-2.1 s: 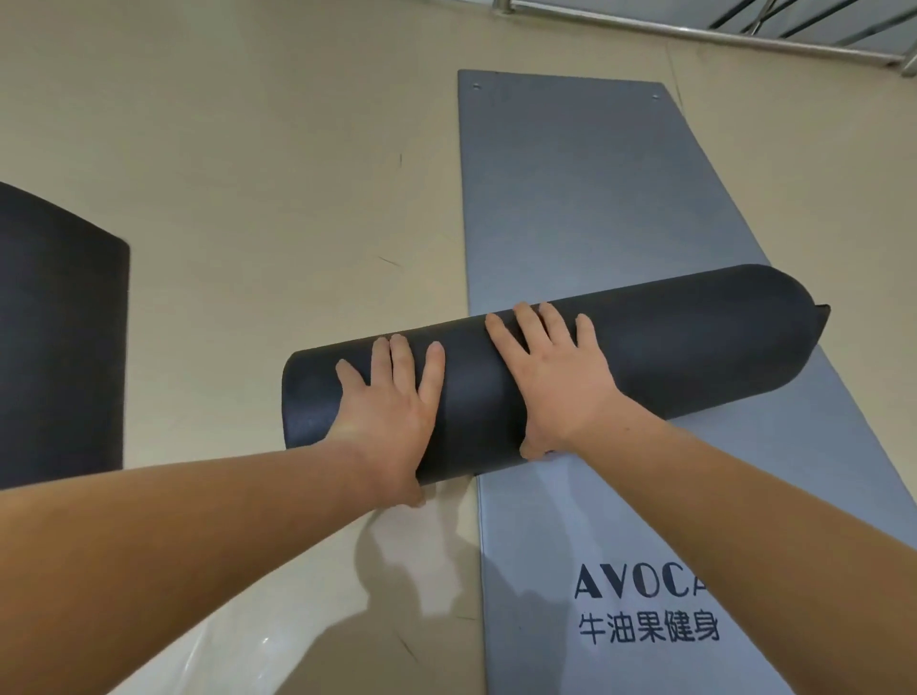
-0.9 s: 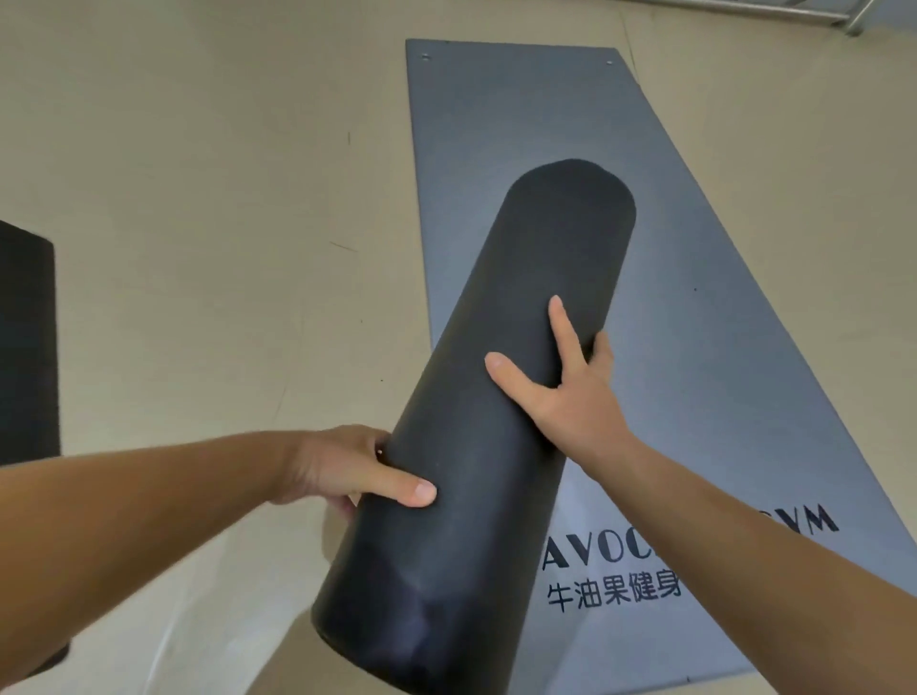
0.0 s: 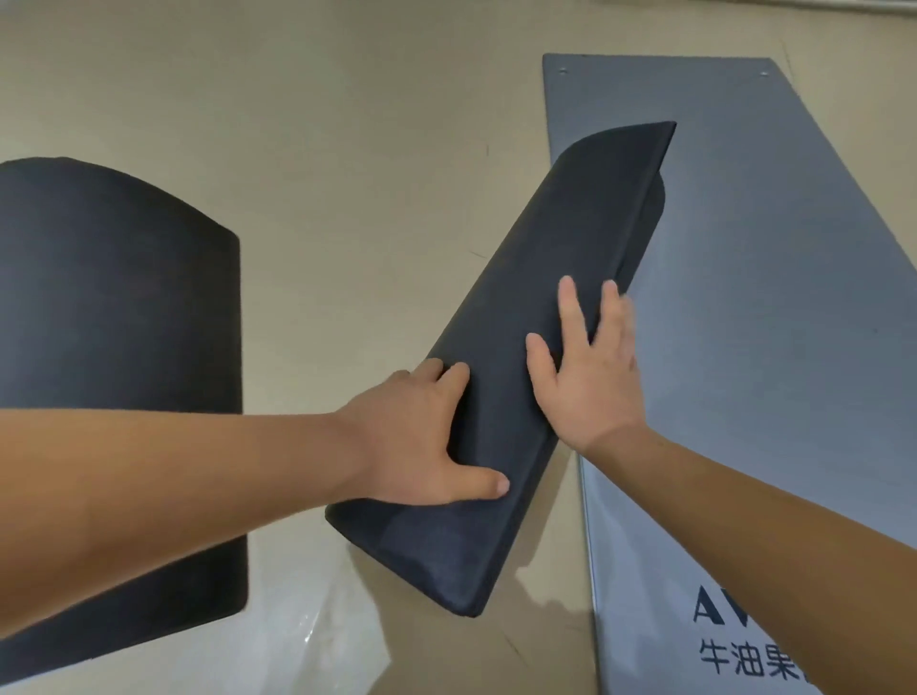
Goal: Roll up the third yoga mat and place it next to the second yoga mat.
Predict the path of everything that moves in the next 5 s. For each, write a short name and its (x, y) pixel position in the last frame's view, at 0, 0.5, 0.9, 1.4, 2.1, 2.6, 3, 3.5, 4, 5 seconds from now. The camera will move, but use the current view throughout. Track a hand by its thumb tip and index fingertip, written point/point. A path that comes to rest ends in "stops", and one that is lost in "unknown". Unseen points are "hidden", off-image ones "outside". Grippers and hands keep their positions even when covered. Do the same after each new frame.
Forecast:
black and grey yoga mat: (509, 365) (444, 336) (446, 343) (370, 360) (298, 375) (279, 372) (247, 380) (254, 380) (242, 384) (332, 368)
left hand: (508, 486)/(465, 394) (409, 414)/(382, 320) (381, 397)/(410, 343) (351, 418)/(341, 438) (306, 443)/(268, 392) (311, 439)/(236, 383) (262, 435)/(234, 401) (287, 425)/(229, 363) (260, 434)/(182, 355) (311, 423)/(282, 360)
right hand: (533, 332)/(566, 282) (506, 292)/(546, 290) (452, 337)/(486, 361) (367, 354)/(396, 295) (294, 355)/(350, 338) (245, 351)/(347, 288) (218, 364)/(258, 290) (257, 353)/(320, 312) (263, 369)/(313, 361) (364, 351)/(399, 344)

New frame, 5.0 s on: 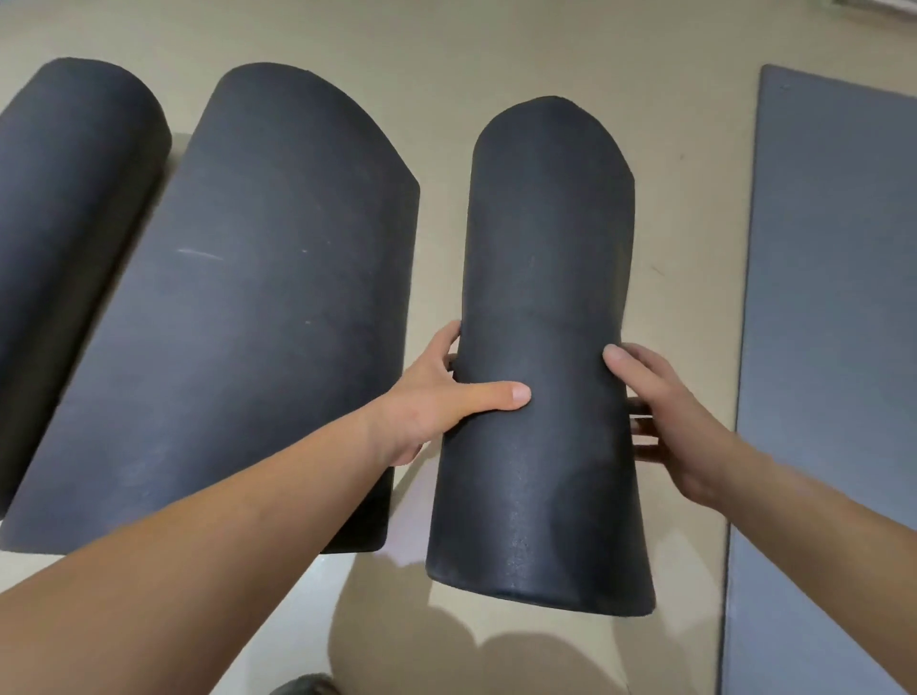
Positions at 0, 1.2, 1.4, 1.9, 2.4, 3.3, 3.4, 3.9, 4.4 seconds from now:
black and grey yoga mat: (545, 351) (515, 319) (529, 318) (489, 310) (519, 313) (500, 313) (493, 315) (474, 321) (470, 322)
left hand: (526, 403)/(487, 326) (532, 420)/(480, 352) (506, 409)/(468, 318) (531, 391)/(434, 316) (476, 386)/(467, 346) (450, 426)/(451, 374) (458, 379)/(440, 331) (500, 469)/(403, 347) (461, 458)/(421, 366)
right hand: (600, 348)/(604, 345) (536, 335)/(543, 354) (511, 353)/(583, 324) (516, 326)/(503, 359) (527, 367)/(582, 324) (504, 383)/(559, 310) (508, 377)/(544, 307) (483, 411)/(532, 310) (466, 398)/(519, 334)

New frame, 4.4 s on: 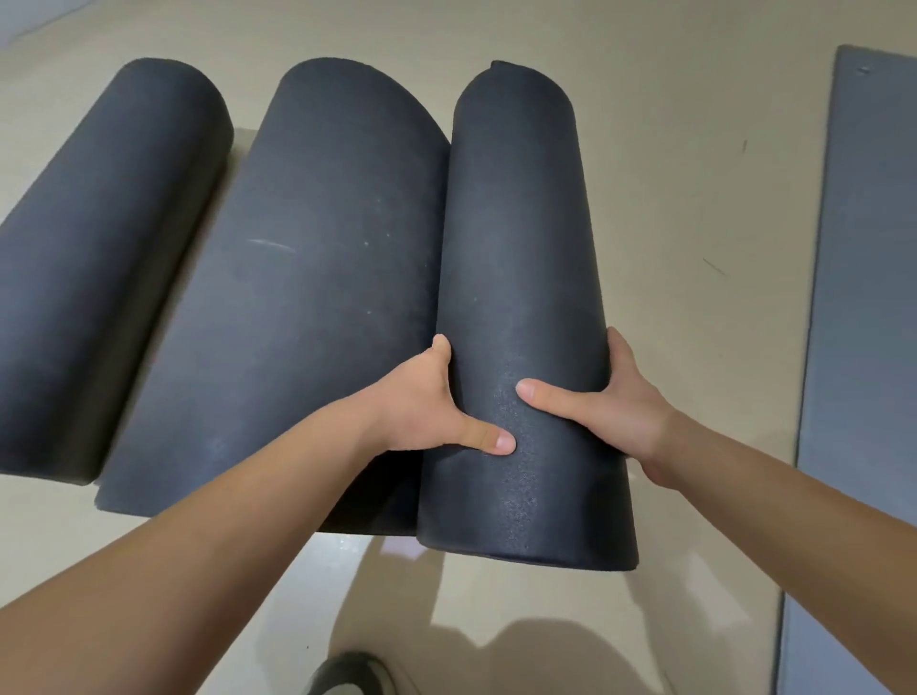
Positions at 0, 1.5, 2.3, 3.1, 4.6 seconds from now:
black and grey yoga mat: (521, 315) (501, 304) (507, 302) (505, 307) (527, 305)
left hand: (510, 450)/(468, 357) (520, 381)/(474, 326) (595, 462)/(516, 357) (552, 479)/(454, 367) (587, 379)/(552, 317)
right hand: (519, 391)/(570, 328) (577, 369)/(600, 362) (577, 435)/(590, 404) (553, 445)/(611, 365) (659, 365)/(649, 390)

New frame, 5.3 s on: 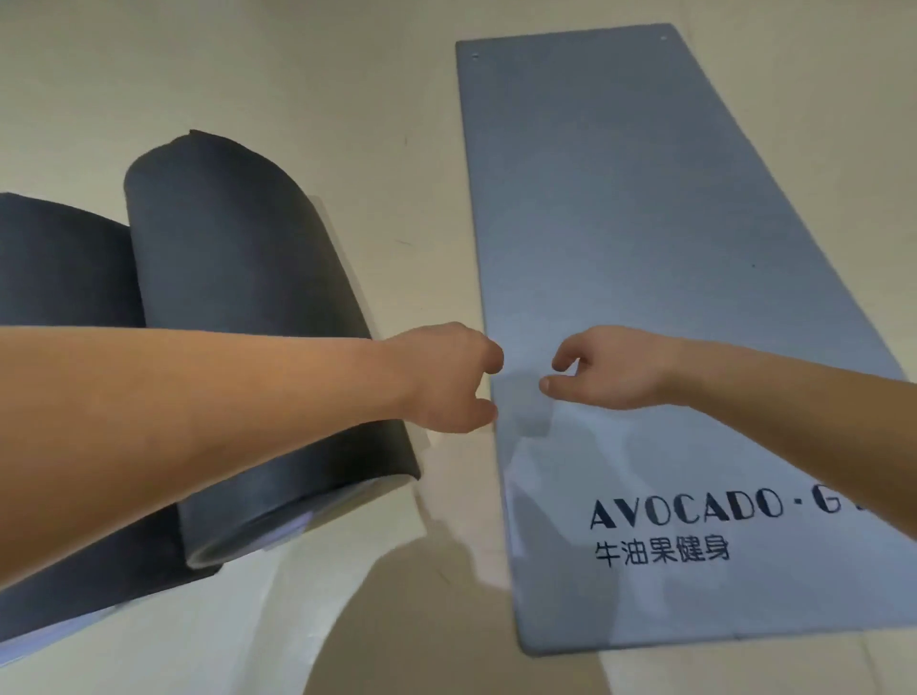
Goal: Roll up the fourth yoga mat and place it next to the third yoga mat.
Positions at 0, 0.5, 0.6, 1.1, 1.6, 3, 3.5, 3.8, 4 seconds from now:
grey yoga mat with black underside: (652, 287) (690, 346) (691, 347) (701, 336) (663, 360) (643, 370) (657, 386) (639, 367) (639, 364)
left hand: (497, 399)/(493, 361) outside/(652, 555) (657, 672)/(654, 550) (662, 568)/(657, 562) (646, 574)/(629, 577) (583, 489)/(601, 400) (590, 529)/(619, 473) (577, 430)/(562, 372) (572, 426)/(571, 385)
right hand: (535, 374)/(555, 364) (710, 520)/(696, 520) (713, 543)/(691, 521) (749, 609)/(706, 557) (745, 597)/(725, 593) (702, 495)/(660, 382) (774, 569)/(689, 484) (691, 449)/(662, 367) (690, 484)/(654, 368)

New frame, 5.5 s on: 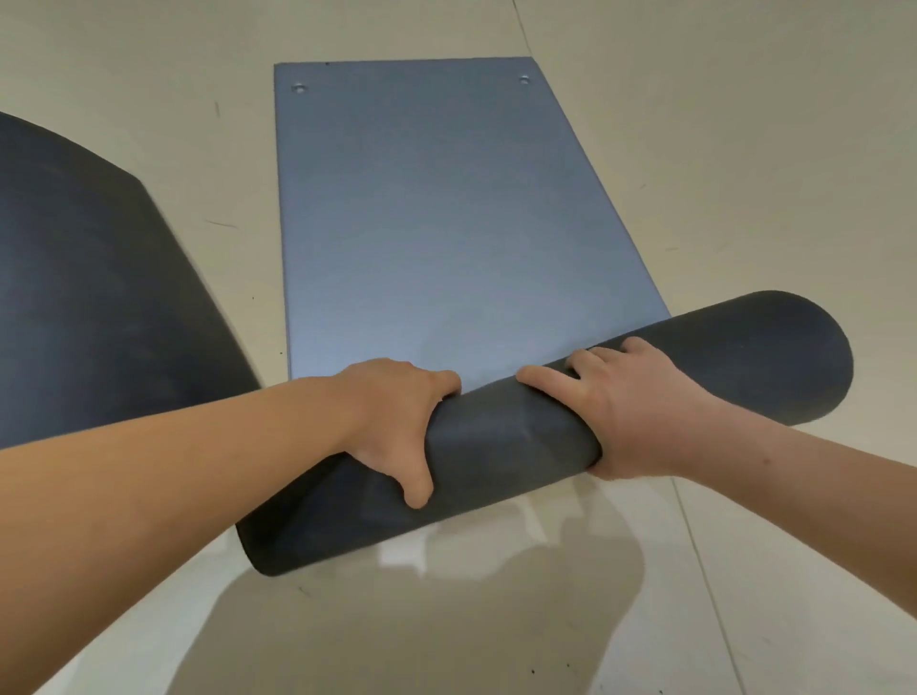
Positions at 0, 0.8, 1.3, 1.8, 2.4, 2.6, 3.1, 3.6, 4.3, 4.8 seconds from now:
grey yoga mat with black underside: (494, 365) (485, 329) (475, 347) (499, 365) (494, 327) (489, 322) (510, 336) (493, 305) (519, 372) (522, 353)
left hand: (424, 499)/(451, 415) (403, 477)/(408, 357) (404, 484)/(433, 400) (383, 470)/(419, 391) (412, 453)/(411, 325) (410, 429)/(407, 337) (436, 450)/(431, 359) (421, 448)/(405, 308) (470, 499)/(472, 423) (412, 377)/(375, 316)
right hand: (586, 456)/(528, 372) (546, 467)/(476, 320) (572, 453)/(499, 375) (543, 525)/(505, 350) (527, 424)/(468, 295) (526, 434)/(482, 287) (550, 468)/(494, 349) (520, 410)/(448, 291) (590, 482)/(504, 359) (511, 437)/(454, 318)

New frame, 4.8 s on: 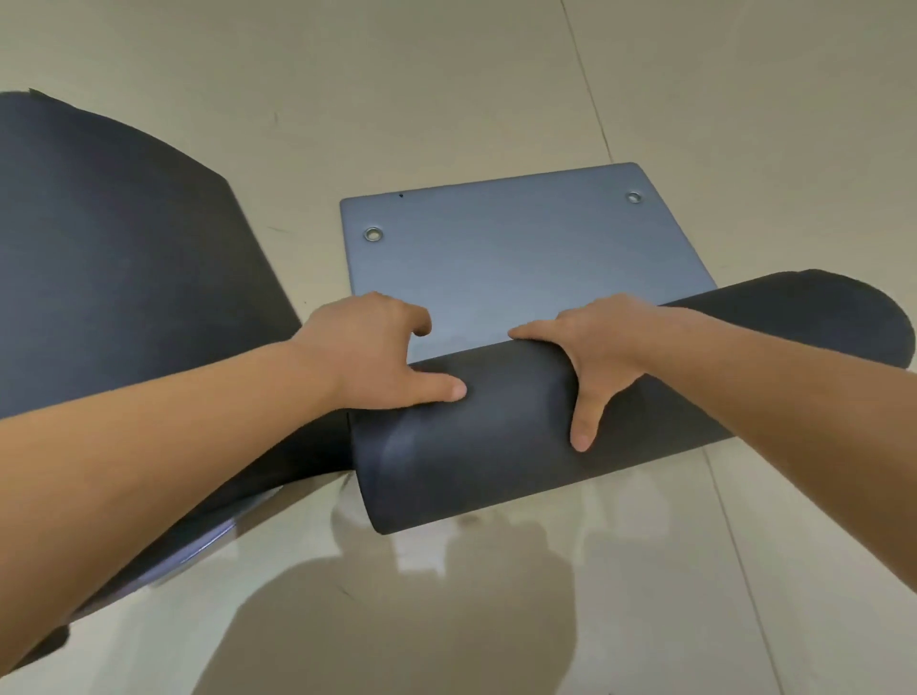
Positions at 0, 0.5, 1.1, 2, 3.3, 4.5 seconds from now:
grey yoga mat with black underside: (580, 373) (587, 366) (593, 331) (615, 407) (578, 336) (394, 307)
left hand: (471, 392)/(432, 328) (450, 478)/(444, 341) (467, 445)/(474, 297) (480, 459)/(495, 389) (528, 434)/(508, 416) (425, 361)/(362, 341)
right hand: (568, 458)/(507, 332) (563, 459)/(546, 301) (574, 402)/(525, 265) (640, 488)/(561, 333) (598, 292)/(645, 245) (415, 298)/(455, 257)

